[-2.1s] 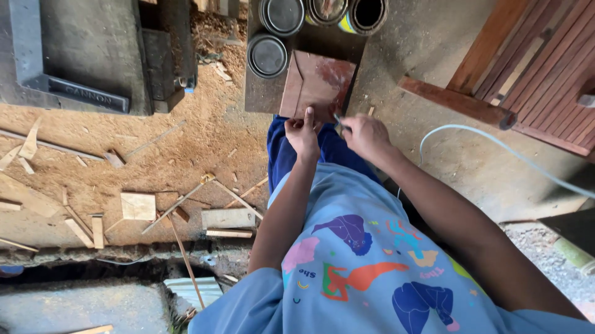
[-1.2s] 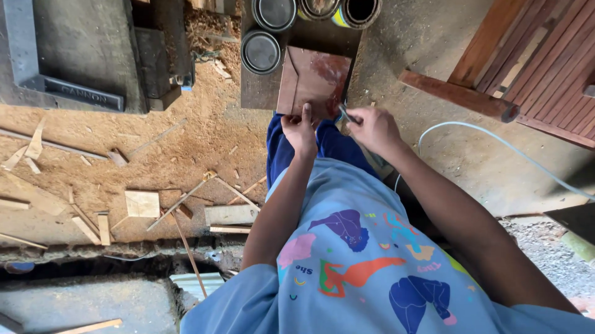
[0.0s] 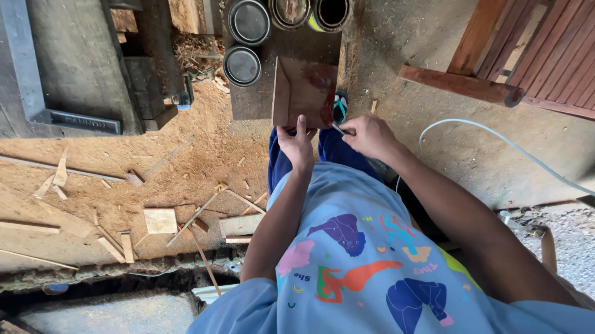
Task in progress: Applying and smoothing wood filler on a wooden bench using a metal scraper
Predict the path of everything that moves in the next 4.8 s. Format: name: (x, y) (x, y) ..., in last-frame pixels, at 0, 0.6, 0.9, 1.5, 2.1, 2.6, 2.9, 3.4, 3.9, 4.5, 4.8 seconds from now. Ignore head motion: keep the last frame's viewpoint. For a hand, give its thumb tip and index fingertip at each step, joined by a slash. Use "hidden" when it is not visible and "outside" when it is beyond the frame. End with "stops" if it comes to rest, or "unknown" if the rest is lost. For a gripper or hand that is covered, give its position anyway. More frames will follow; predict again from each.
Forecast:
square wooden mixing board with filler: (305, 94) (305, 95) (305, 94) (305, 95) (309, 95) (359, 90) (390, 80) (401, 76) (400, 82) (399, 76) (395, 74)
narrow metal scraper with dark handle: (344, 132) (341, 133) (341, 129) (343, 135) (370, 143) (412, 150) (446, 173) (462, 186) (454, 182) (458, 207) (456, 206)
left hand: (301, 115)/(290, 115) (302, 114)/(290, 114) (302, 116)/(291, 117) (301, 114)/(293, 115) (302, 115)/(297, 116) (333, 110)/(331, 110) (353, 105)/(351, 103) (359, 104)/(357, 101) (356, 104)/(357, 101) (349, 107)/(349, 111) (344, 104)/(348, 102)
right hand: (344, 137)/(341, 127) (341, 140)/(339, 131) (341, 137)/(338, 128) (343, 139)/(340, 131) (358, 136)/(352, 123) (396, 150)/(396, 133) (428, 171)/(429, 156) (460, 171)/(456, 142) (440, 179)/(440, 164) (456, 183)/(433, 157) (451, 181)/(429, 157)

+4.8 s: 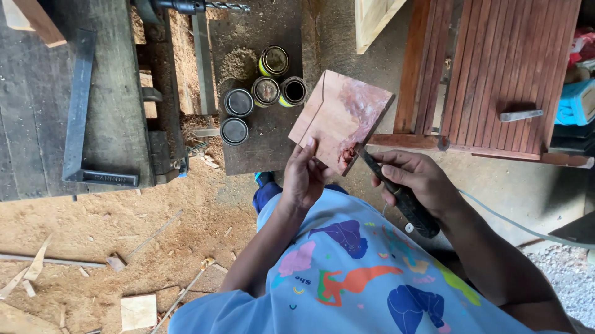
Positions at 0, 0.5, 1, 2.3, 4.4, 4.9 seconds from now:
square wooden mixing board with filler: (341, 120) (335, 114) (342, 118) (339, 94) outside outside
narrow metal scraper with dark handle: (393, 187) (396, 194) (384, 180) (438, 220) (558, 282) hidden
left hand: (312, 142)/(315, 141) (306, 140)/(308, 137) (312, 141)/(315, 137) (328, 125)/(324, 121) outside outside
right hand: (384, 170)/(370, 161) (386, 178)/(371, 170) (379, 169)/(372, 154) (451, 229)/(436, 218) (563, 278)/(561, 275) unknown

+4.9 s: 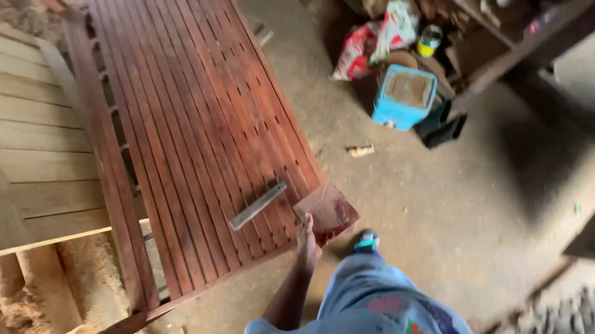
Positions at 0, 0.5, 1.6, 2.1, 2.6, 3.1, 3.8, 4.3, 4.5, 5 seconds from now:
square wooden mixing board with filler: (326, 212) (342, 151) (242, 27) outside outside outside outside outside outside outside
narrow metal scraper with dark handle: hidden hidden (417, 24) outside outside outside outside outside outside outside
left hand: (307, 215)/(308, 212) (327, 157)/(333, 166) (235, 28)/(243, 35) outside outside outside outside outside outside outside

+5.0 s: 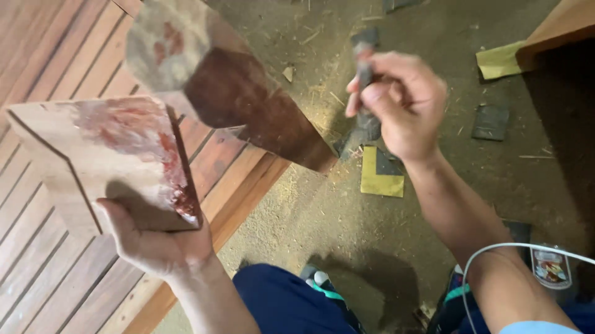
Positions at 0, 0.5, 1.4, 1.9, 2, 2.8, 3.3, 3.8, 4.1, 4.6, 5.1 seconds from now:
square wooden mixing board with filler: (110, 165) (144, 179) (118, 207) (125, 212) (129, 211) (133, 213) (135, 212) (126, 220) (128, 219) (135, 218) (124, 224)
narrow metal scraper with dark handle: (365, 88) (249, 213) (234, 210) (235, 221) (238, 222) (249, 234) (276, 236) (249, 217) (255, 215) (268, 241) (272, 217)
left hand: (100, 201)/(117, 189) (129, 211)/(142, 195) (100, 246)/(117, 212) (106, 248)/(120, 215) (107, 248)/(120, 216) (112, 254)/(129, 222) (109, 261)/(131, 226) (110, 272)/(102, 244) (113, 271)/(104, 245) (113, 259)/(132, 228) (108, 277)/(123, 251)
right hand: (366, 88)/(365, 67) (253, 222)/(241, 213) (226, 210)/(209, 206) (225, 215)/(210, 213) (229, 217)/(214, 216) (249, 232)/(232, 220) (261, 226)/(246, 217) (257, 206)/(238, 210) (255, 207)/(239, 218) (259, 234)/(244, 221) (268, 217)/(255, 212)

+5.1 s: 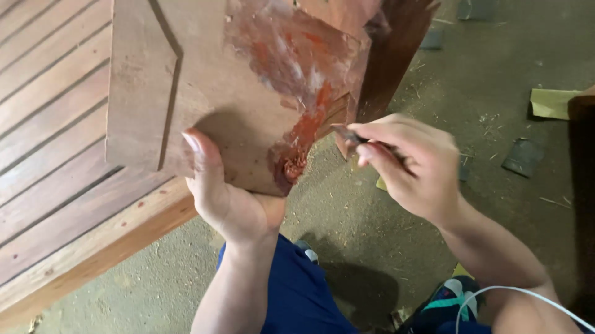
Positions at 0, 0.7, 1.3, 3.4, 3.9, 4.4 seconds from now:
square wooden mixing board with filler: (228, 88) (217, 84) (228, 84) (218, 76) (228, 71) (232, 71)
narrow metal scraper with dark handle: (367, 146) (404, 100) outside hidden (479, 35) (352, 139)
left hand: (195, 139)/(211, 121) (193, 140)/(222, 106) (210, 130)/(221, 102) (204, 114)/(183, 68) (216, 111)/(196, 56) (182, 121)/(224, 114)
right hand: (361, 146)/(352, 135) (418, 98)/(409, 92) outside outside (457, 19)/outside (357, 157)/(354, 138)

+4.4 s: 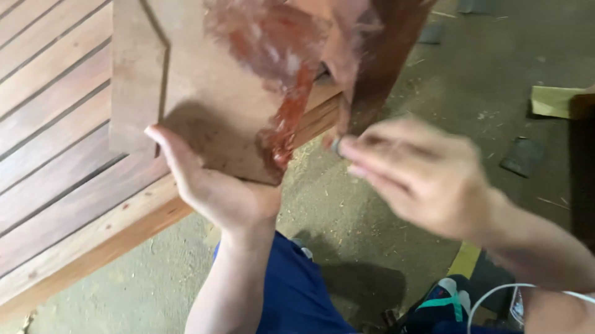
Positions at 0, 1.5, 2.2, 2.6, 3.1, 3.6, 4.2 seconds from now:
square wooden mixing board with filler: (212, 79) (203, 95) (195, 100) (197, 86) stops
narrow metal scraper with dark handle: (346, 148) (308, 178) (312, 172) (353, 159) (402, 86) (391, 74) (395, 104)
left hand: (155, 135)/(204, 125) (152, 152)/(162, 107) (158, 163)/(163, 110) (163, 153)/(148, 85) (162, 145)/(160, 88) (157, 135)/(161, 79) (163, 137)/(168, 74)
right hand: (351, 167)/(348, 149) (316, 189)/(310, 175) (324, 170)/(313, 168) (356, 156)/(346, 158) (410, 87)/(404, 77) (400, 73)/(397, 63) (386, 99)/(398, 75)

